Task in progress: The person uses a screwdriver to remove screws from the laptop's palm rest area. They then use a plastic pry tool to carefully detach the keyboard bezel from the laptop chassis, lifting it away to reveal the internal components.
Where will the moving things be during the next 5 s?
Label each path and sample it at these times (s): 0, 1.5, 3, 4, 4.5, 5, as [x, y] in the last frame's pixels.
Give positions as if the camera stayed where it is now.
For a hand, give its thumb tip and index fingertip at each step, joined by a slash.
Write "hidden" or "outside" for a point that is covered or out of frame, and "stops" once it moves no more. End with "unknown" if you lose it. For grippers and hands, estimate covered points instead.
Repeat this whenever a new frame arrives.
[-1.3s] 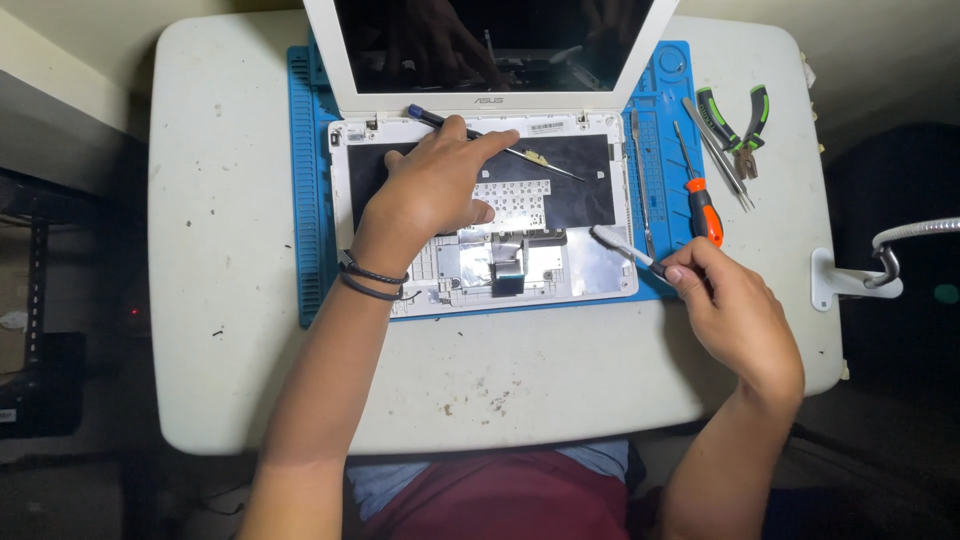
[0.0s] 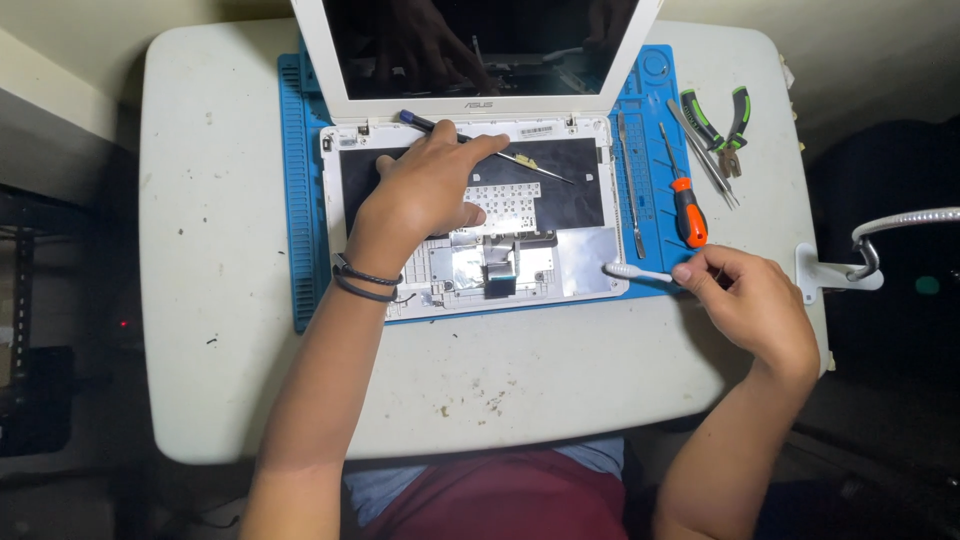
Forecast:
white toothbrush: [670, 278] [643, 183] [654, 147] [644, 198] stops
blue and black precision screwdriver: [477, 144] [477, 144] [477, 144] [466, 154] [535, 94] [645, 76]
left hand: [479, 219]/[502, 142] [477, 221]/[503, 141] [477, 215]/[497, 148] [450, 178]/[466, 137] [435, 156]/[420, 131] [478, 175]/[482, 160]
right hand: [681, 267]/[691, 294] [660, 178]/[680, 208] [673, 150]/[678, 168] [486, 166]/[488, 151] [546, 114]/[540, 125] [637, 121]/[639, 116]

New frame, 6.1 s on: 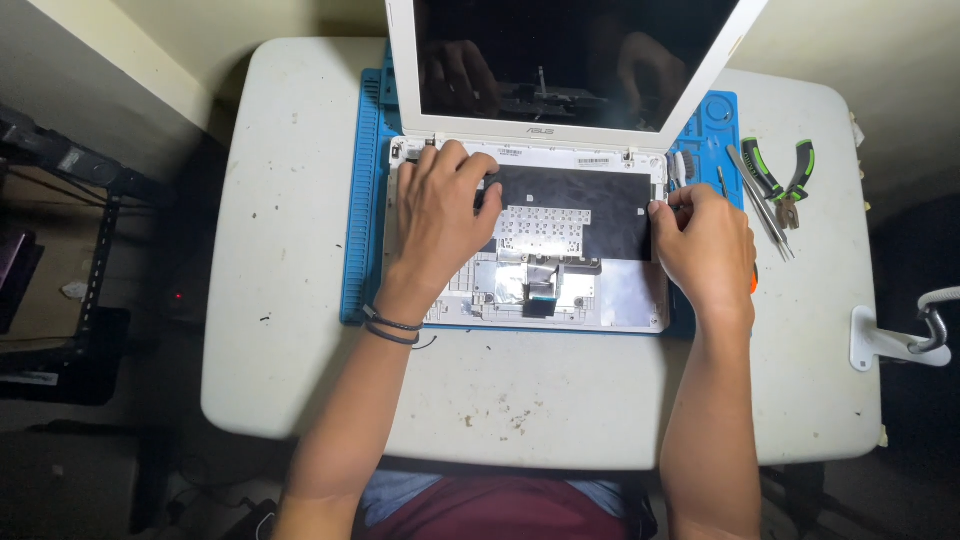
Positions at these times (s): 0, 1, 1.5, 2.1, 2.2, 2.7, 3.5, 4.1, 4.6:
white laptop palm rest keyboard panel: [528, 234] [552, 202] [581, 181] [592, 172] [581, 184] [559, 185] [496, 194] [557, 207] [580, 240]
left hand: [495, 190]/[492, 175] [413, 143]/[421, 114] [423, 118]/[437, 101] [435, 191]/[443, 127] [384, 215]/[447, 125] [393, 158]/[465, 128] [514, 144]/[559, 185] [506, 198]/[494, 147] [399, 151]/[391, 97]
right hand: [661, 207]/[670, 208] [719, 177]/[712, 182] [776, 154]/[761, 138] [770, 132]/[745, 144] [752, 121]/[728, 134] [715, 112]/[698, 138] [596, 172]/[606, 139] [574, 232]/[551, 234] [616, 248]/[588, 236]

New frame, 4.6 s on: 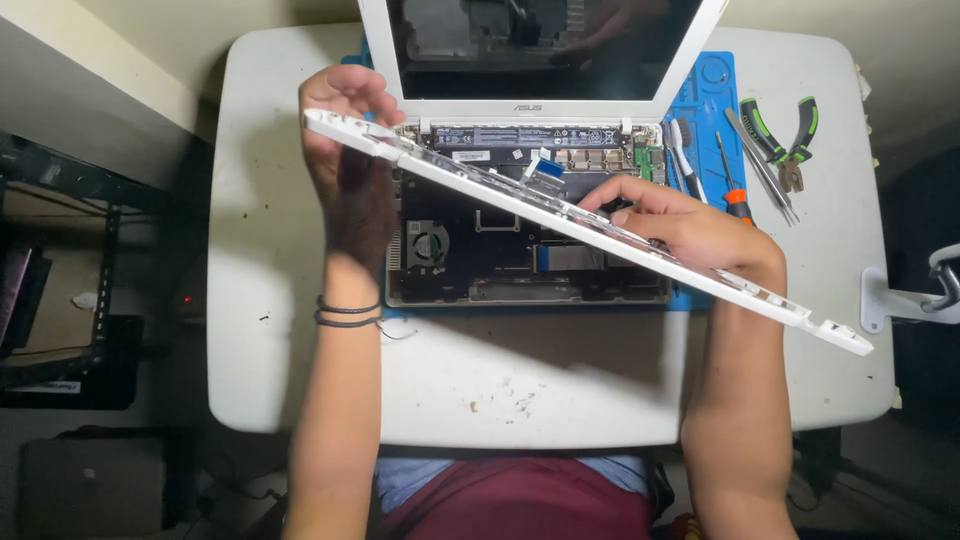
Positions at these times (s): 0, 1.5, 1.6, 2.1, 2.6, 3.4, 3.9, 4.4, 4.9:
white laptop palm rest keyboard panel: [570, 219] [580, 234] [580, 237] [576, 254] [578, 276] [574, 296] [566, 300] [567, 287] [567, 284]
left hand: [372, 139]/[362, 83] [383, 200]/[362, 204] [388, 206]/[363, 211] [386, 241]/[366, 228] [392, 291]/[350, 263] [405, 329]/[359, 298] [396, 345]/[352, 320] [278, 305]/[410, 301] [382, 253]/[430, 272]
right hand: [610, 225]/[582, 214] [825, 305]/[773, 264] [828, 304]/[797, 272] [808, 296]/[790, 273] [816, 321]/[791, 294] [836, 268]/[723, 276] [571, 274]/[529, 255] [584, 244]/[555, 237] [572, 266]/[523, 249]

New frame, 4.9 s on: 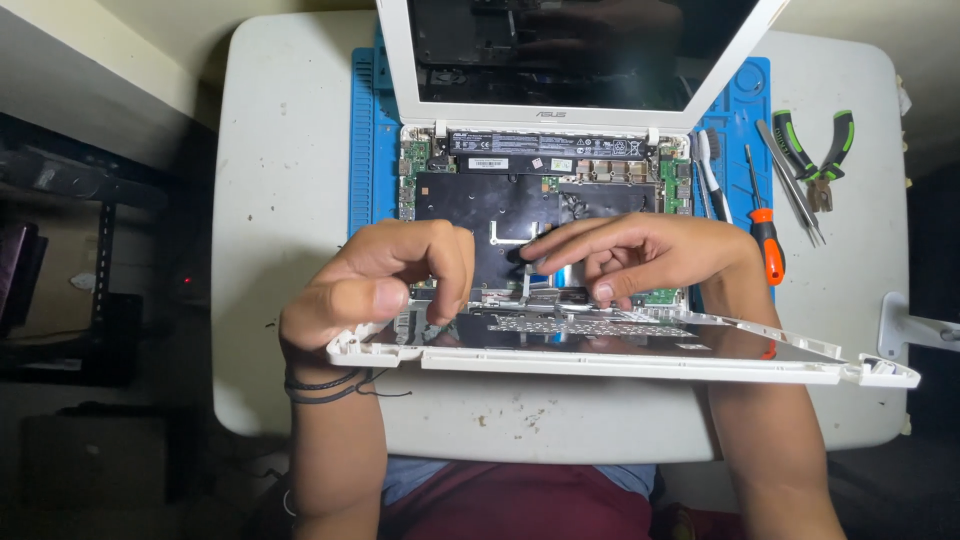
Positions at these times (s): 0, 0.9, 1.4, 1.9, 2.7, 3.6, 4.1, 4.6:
white laptop palm rest keyboard panel: [603, 341] [601, 370] [597, 348] [593, 359] [584, 380] stops
left hand: [407, 302]/[454, 315] [419, 260]/[497, 313] [433, 313]/[472, 352] [495, 280]/[509, 310] [499, 328]/[516, 309] [497, 322]/[518, 317] [495, 319]/[514, 319] [494, 316]/[501, 333]
right hand: [594, 292]/[544, 271] [590, 280]/[578, 299] [597, 292]/[589, 319] [599, 320]/[577, 316] [570, 309]/[542, 297] [550, 278]/[544, 278] [537, 274]/[557, 270] [532, 282]/[533, 267]

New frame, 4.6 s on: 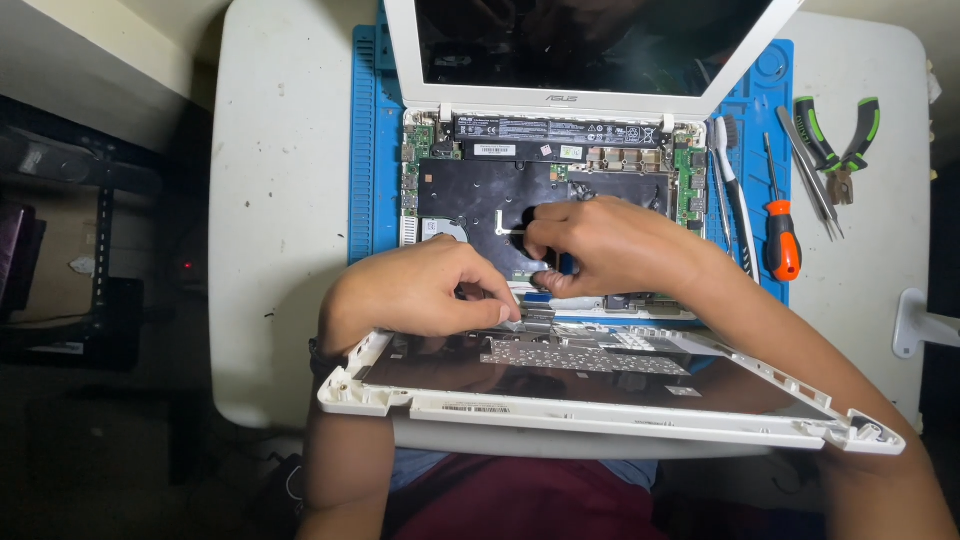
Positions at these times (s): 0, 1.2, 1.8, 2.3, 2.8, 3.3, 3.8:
right hand: [540, 275]/[541, 260] [547, 273]/[546, 256] [547, 277]/[540, 255] [557, 268]/[543, 256] [525, 280]/[529, 251] [525, 285]/[527, 263] [548, 276]/[559, 245]

